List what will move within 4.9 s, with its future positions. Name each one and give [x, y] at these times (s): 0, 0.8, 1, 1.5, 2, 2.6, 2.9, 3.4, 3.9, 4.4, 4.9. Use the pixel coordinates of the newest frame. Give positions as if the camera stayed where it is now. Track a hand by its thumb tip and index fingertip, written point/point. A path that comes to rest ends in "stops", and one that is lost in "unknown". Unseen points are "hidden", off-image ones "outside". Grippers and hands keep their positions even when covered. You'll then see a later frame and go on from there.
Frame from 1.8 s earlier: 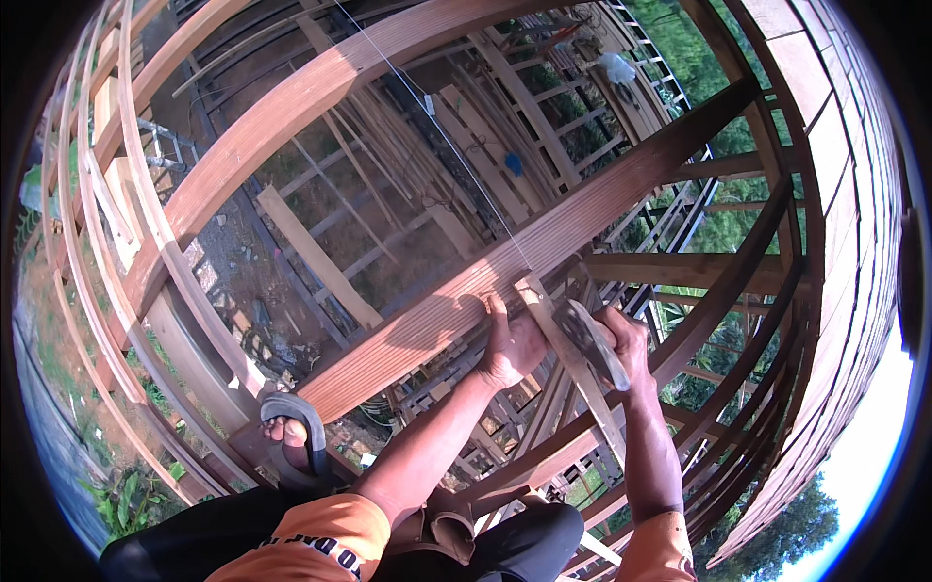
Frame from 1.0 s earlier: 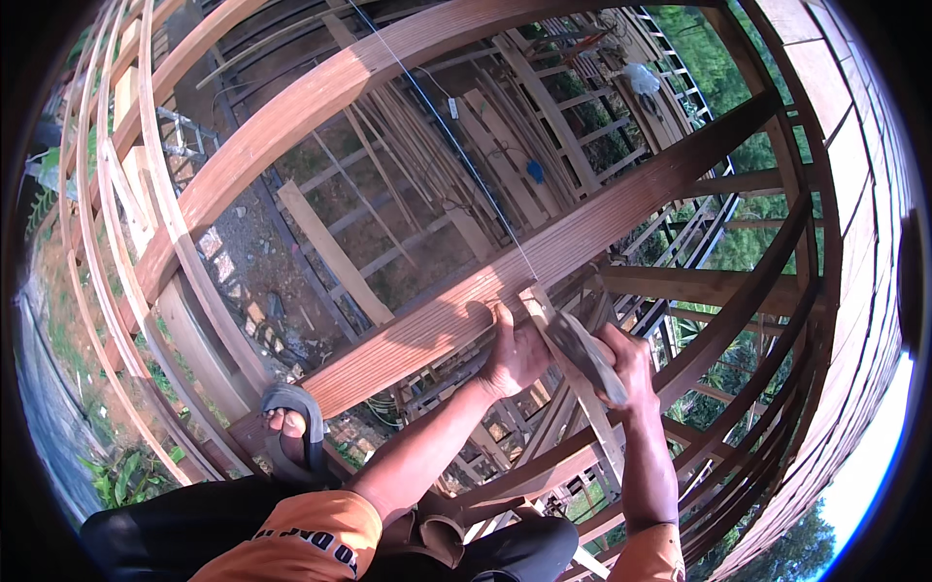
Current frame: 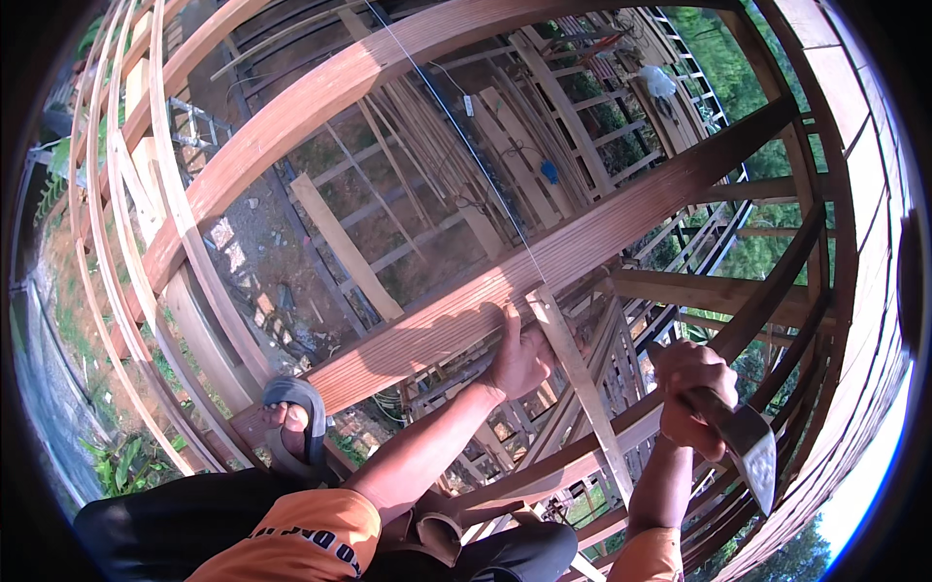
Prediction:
hatchet with wooden handle: [717, 412] [555, 475] [507, 424] [493, 355] [487, 357] [640, 467] [545, 356] [559, 358] [541, 349] [566, 353] [503, 355]
left hand: [496, 311]/[576, 327] [477, 303]/[511, 340] [363, 269]/[359, 286] [376, 279]/[359, 290] [379, 282]/[361, 294] [401, 281]/[378, 294] [399, 281]/[379, 293] [402, 274]/[382, 290] [401, 278]/[380, 287] [405, 278]/[387, 294] [396, 273]/[376, 284]
right hand: [714, 468]/[676, 383] [546, 477]/[551, 465] [503, 450]/[531, 435] [494, 389]/[516, 381] [491, 393]/[512, 382] [608, 507]/[629, 414] [537, 381]/[525, 373] [562, 369]/[532, 375] [542, 363]/[510, 382] [575, 358]/[535, 373] [502, 367]/[479, 390]

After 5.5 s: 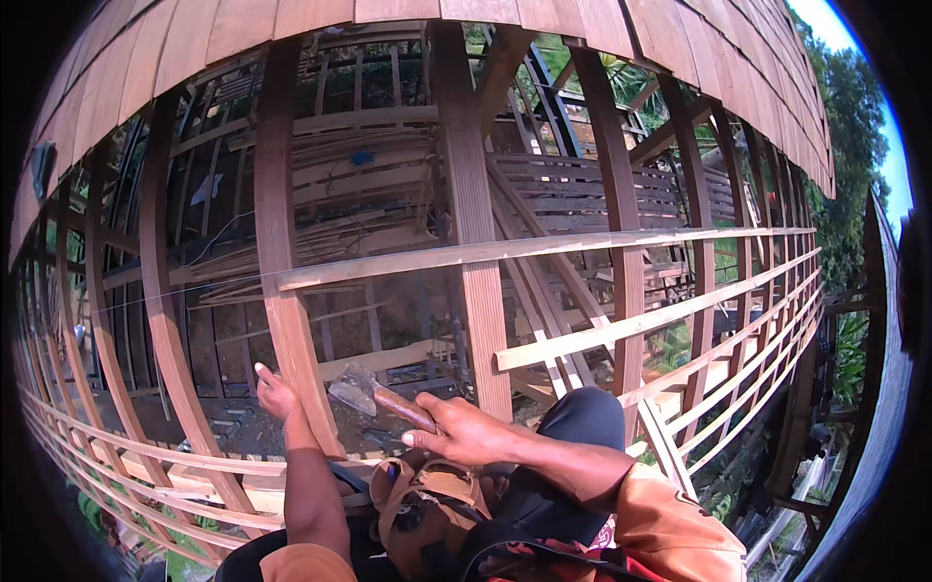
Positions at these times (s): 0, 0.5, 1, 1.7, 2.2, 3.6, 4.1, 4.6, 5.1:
hatchet with wooden handle: [390, 402] [419, 342] [348, 339] [349, 357] [387, 392] [548, 488] [542, 495] [625, 453] [593, 455]
left hand: [257, 364]/[274, 377] [278, 339]/[257, 345] [266, 363]/[243, 368] [296, 365]/[262, 362] [299, 309]/[311, 332] [262, 288]/[284, 293] [253, 292]/[268, 294] [264, 292]/[280, 302] [265, 299]/[280, 309]
right hand: [405, 436]/[425, 421] [415, 396]/[414, 381] [363, 408]/[362, 370] [358, 427]/[360, 407] [383, 456]/[394, 423] [522, 501]/[533, 501] [518, 507]/[532, 510] [600, 460]/[604, 454] [573, 465]/[577, 467]

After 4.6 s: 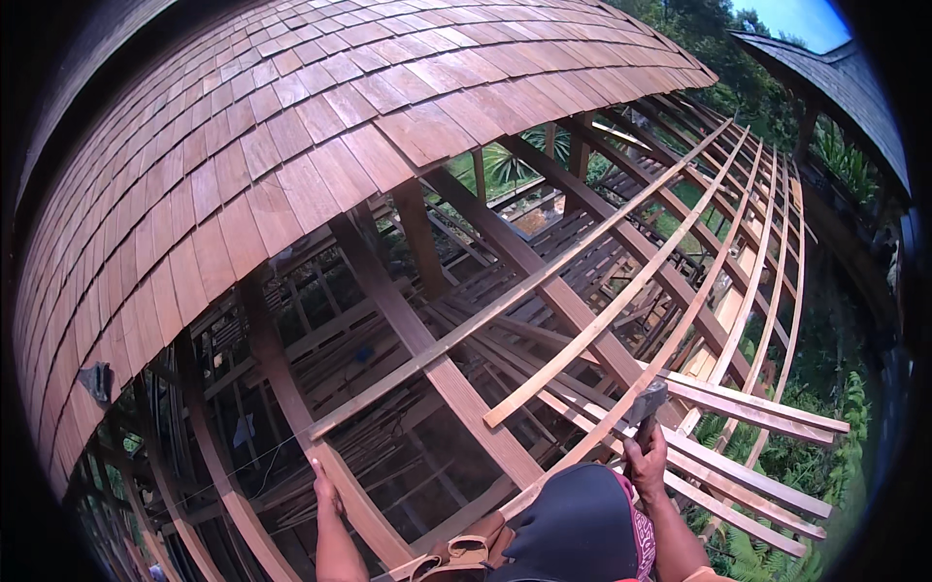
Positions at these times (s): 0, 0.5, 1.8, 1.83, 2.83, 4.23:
hatchet with wooden handle: [647, 419] [644, 446] outside outside outside outside
left hand: [313, 460]/[332, 469] [314, 462]/[332, 471] outside outside outside outside
right hand: [626, 440]/[634, 434] [630, 466]/[640, 466] [339, 539]/[320, 529] [347, 530]/[327, 521] [417, 473]/[400, 467] [415, 461]/[400, 448]

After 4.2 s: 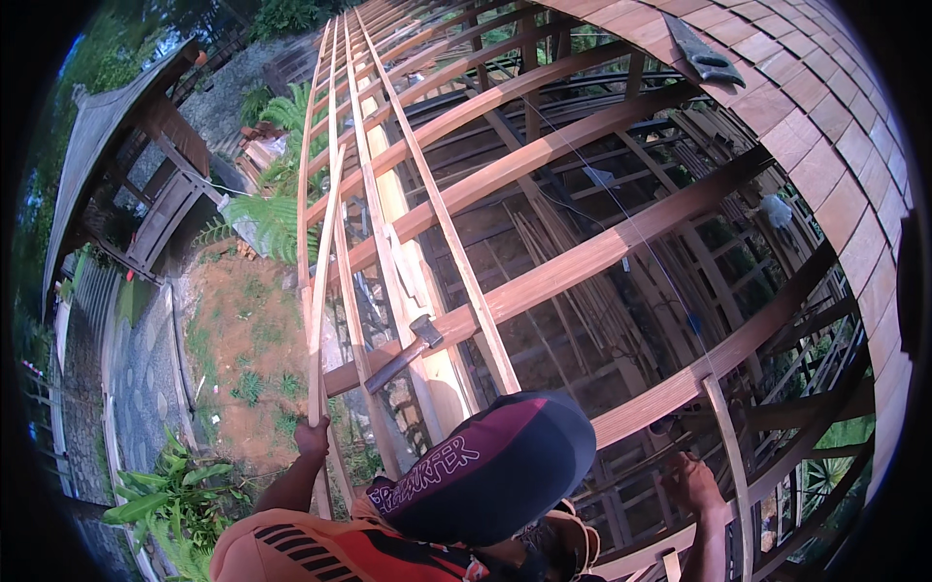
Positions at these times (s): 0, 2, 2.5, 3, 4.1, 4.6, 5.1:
long thin wooden batten: [316, 349] outside [645, 18] [731, 220] [539, 336] [552, 339] [571, 378]
left hand: [328, 416]/[322, 428] outside [608, 86]/[604, 77] [586, 162]/[583, 151] [551, 360]/[563, 371] [559, 371]/[557, 375] [558, 366]/[547, 373]

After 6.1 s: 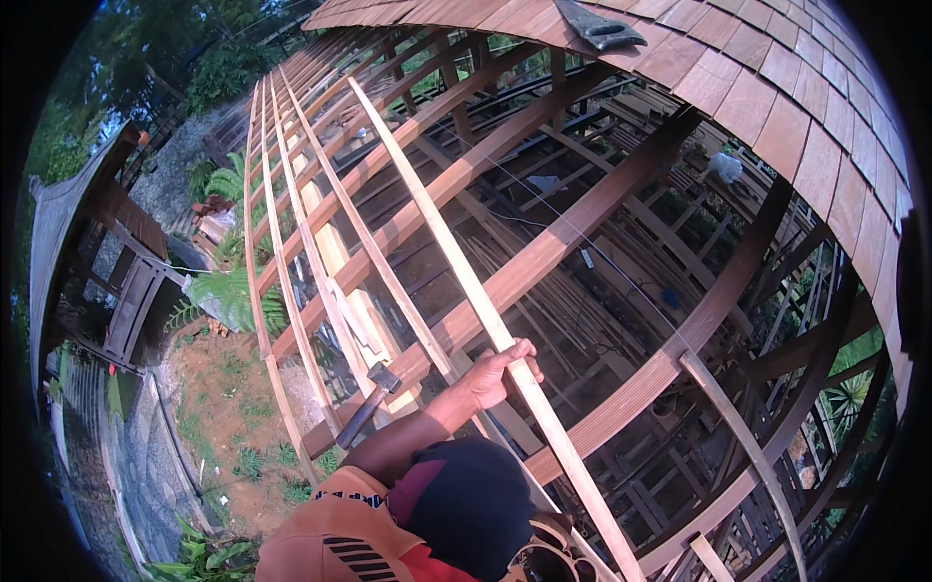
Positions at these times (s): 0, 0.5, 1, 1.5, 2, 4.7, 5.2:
long thin wooden batten: [488, 313] [530, 243] [559, 269] [562, 275] [509, 241] [566, 364] [546, 254]
left hand: [522, 342]/[528, 353] [490, 183]/[476, 190] [528, 238]/[499, 217] [521, 243]/[489, 221] [505, 232]/[505, 236] [574, 387]/[597, 371] [514, 315]/[499, 287]
right hand: outside [672, 437]/[695, 439] [674, 432]/[701, 407] [689, 445]/[715, 427] [663, 437]/[678, 422] unknown

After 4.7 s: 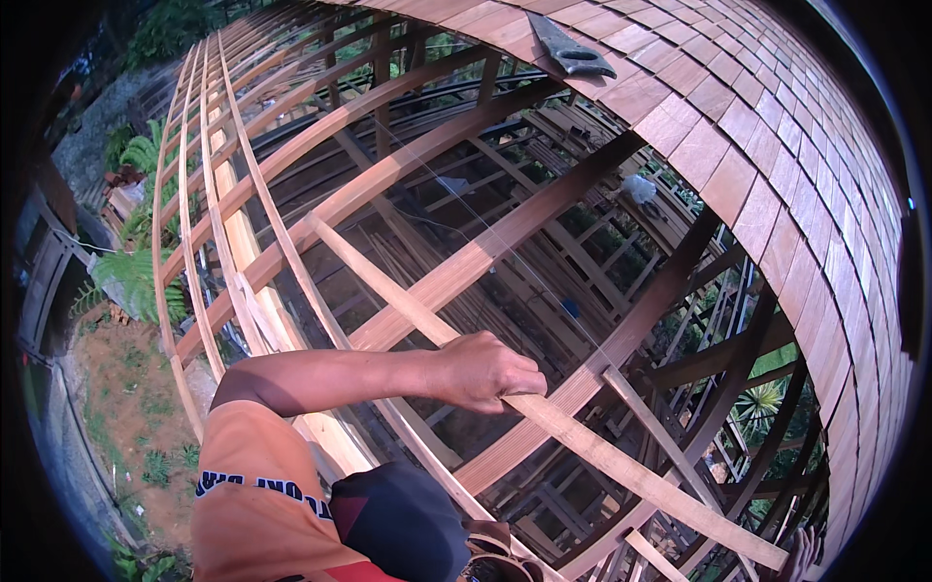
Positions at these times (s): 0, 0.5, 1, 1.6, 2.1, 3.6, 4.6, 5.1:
long thin wooden batten: [502, 381] [474, 265] [409, 302] [422, 299] [417, 309] [430, 273] [488, 252] [482, 257]
left hand: [510, 404]/[535, 389] [446, 329]/[427, 297] [411, 281]/[411, 286] [330, 190]/[354, 194] [422, 327]/[423, 312] [440, 287]/[437, 275] [506, 286]/[492, 276] [473, 255]/[443, 224]

